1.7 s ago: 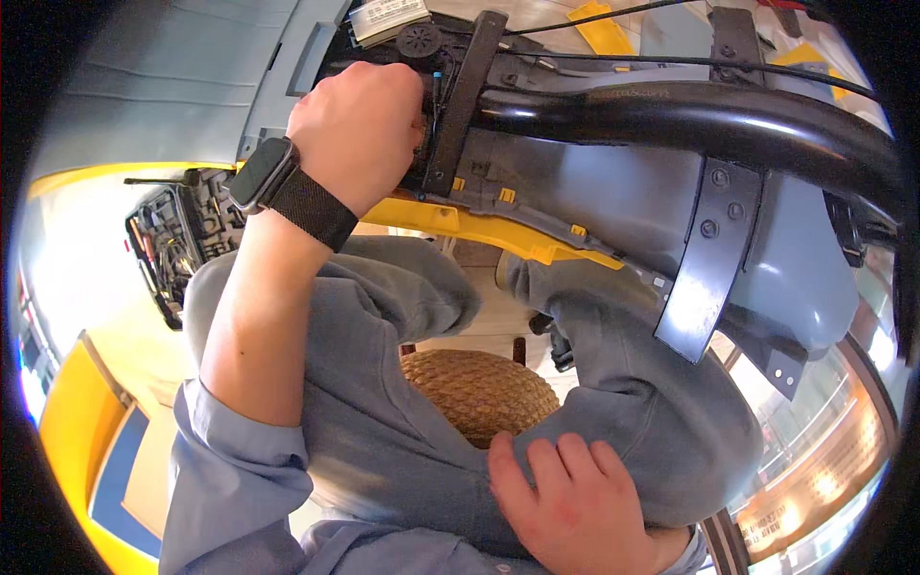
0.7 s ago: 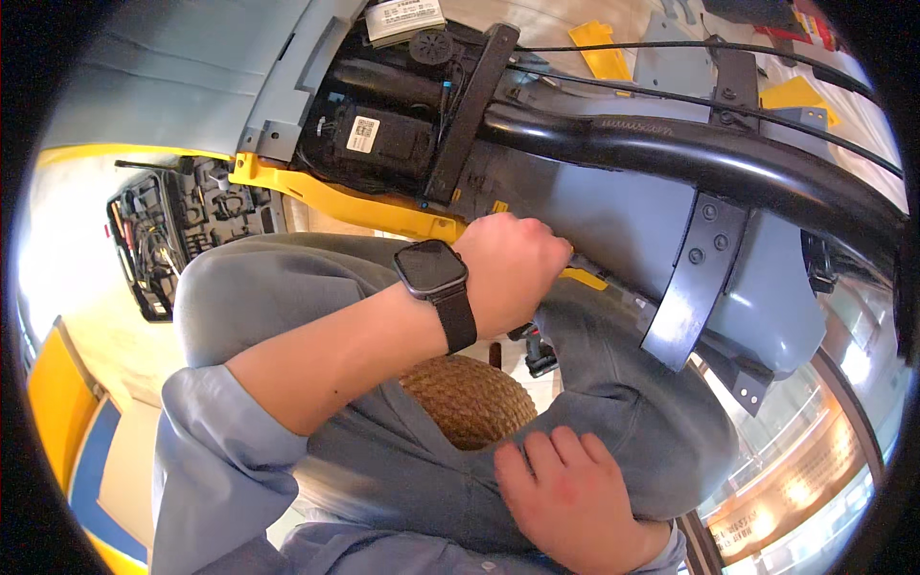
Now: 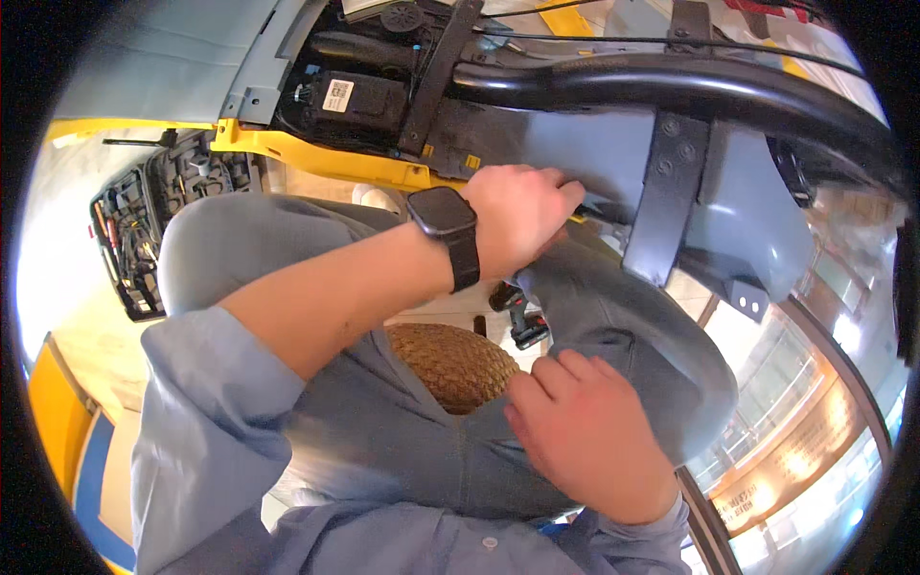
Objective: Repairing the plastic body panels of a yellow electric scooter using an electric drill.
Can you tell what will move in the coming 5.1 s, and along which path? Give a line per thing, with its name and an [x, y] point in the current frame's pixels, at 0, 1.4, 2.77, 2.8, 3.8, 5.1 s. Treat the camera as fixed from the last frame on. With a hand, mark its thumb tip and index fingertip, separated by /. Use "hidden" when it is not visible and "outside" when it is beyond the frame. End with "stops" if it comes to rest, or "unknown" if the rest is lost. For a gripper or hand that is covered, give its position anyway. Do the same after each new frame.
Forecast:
black cordless drill: [519, 315] [502, 287] [584, 323] [582, 318] [548, 296] [550, 292]
left hand: [563, 227]/[557, 208] [538, 186]/[529, 175] [492, 159]/[475, 146] [492, 160]/[477, 148] [515, 177]/[511, 162] [528, 182]/[528, 166]
right hand: [532, 417]/[541, 404] [486, 303]/[508, 289] [567, 314]/[584, 296] [566, 312]/[583, 293] [539, 287]/[558, 266] [538, 283]/[550, 267]

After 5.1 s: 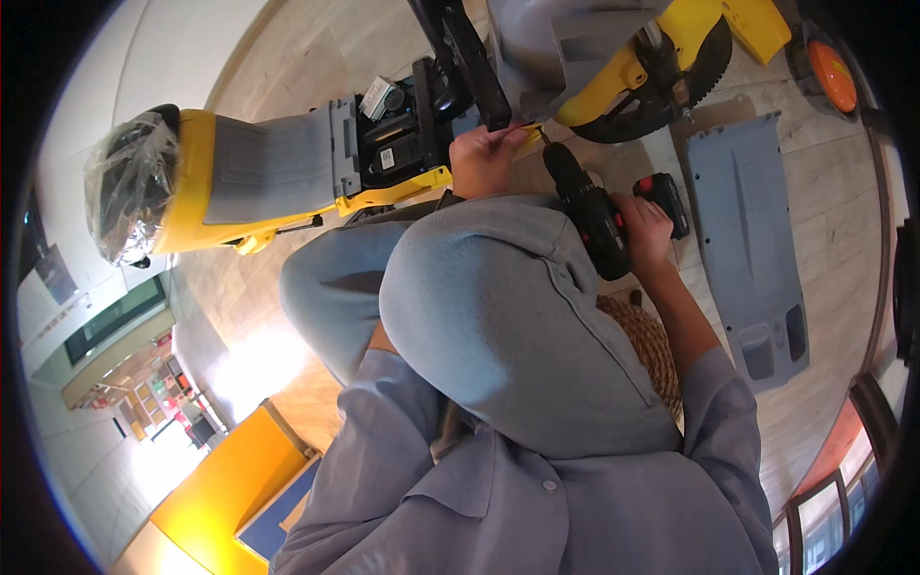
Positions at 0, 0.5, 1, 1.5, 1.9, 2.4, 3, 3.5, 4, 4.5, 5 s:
black cordless drill: [609, 216] [608, 216] [622, 208] [683, 205] [720, 203] [670, 270] [664, 280] stops
left hand: [521, 136]/[517, 126] [522, 136]/[518, 125] [513, 151]/[501, 144] [545, 141]/[564, 143] [584, 150]/[590, 141] [540, 212]/[541, 209] [452, 255]/[459, 256] [420, 172]/[424, 167] [296, 204]/[287, 200] [252, 254]/[232, 255] [527, 337]/[554, 315]
right hand: [619, 220]/[613, 196] [620, 217]/[614, 197] [630, 209]/[622, 184] [672, 217]/[661, 192] [683, 227]/[672, 203] [660, 271]/[666, 246] [654, 260]/[676, 251] [718, 330]/[718, 330] [737, 354]/[748, 358] [710, 349]/[704, 349] [732, 276]/[738, 276]

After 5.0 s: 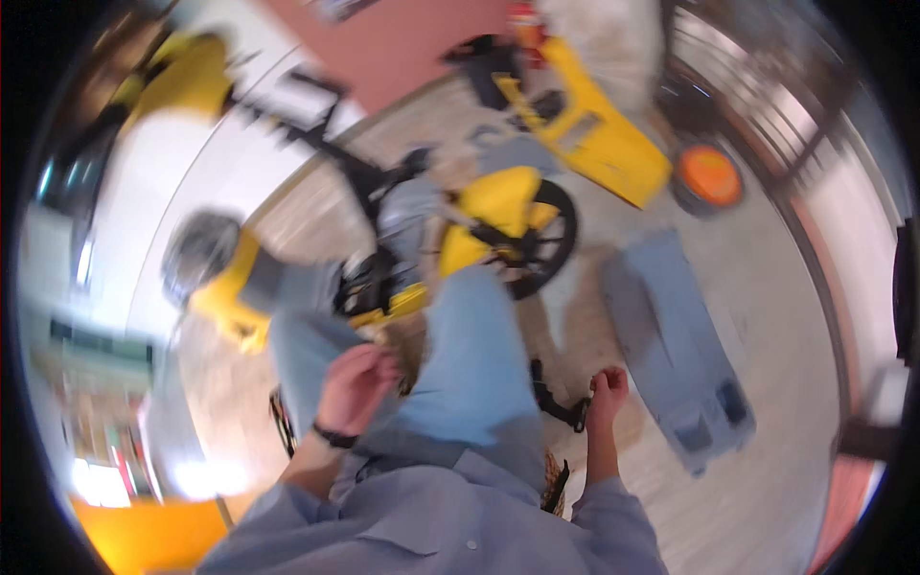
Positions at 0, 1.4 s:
left hand: [363, 357]/[379, 353] [374, 448]/[377, 448]
right hand: [594, 379]/[600, 378] [773, 371]/[765, 371]

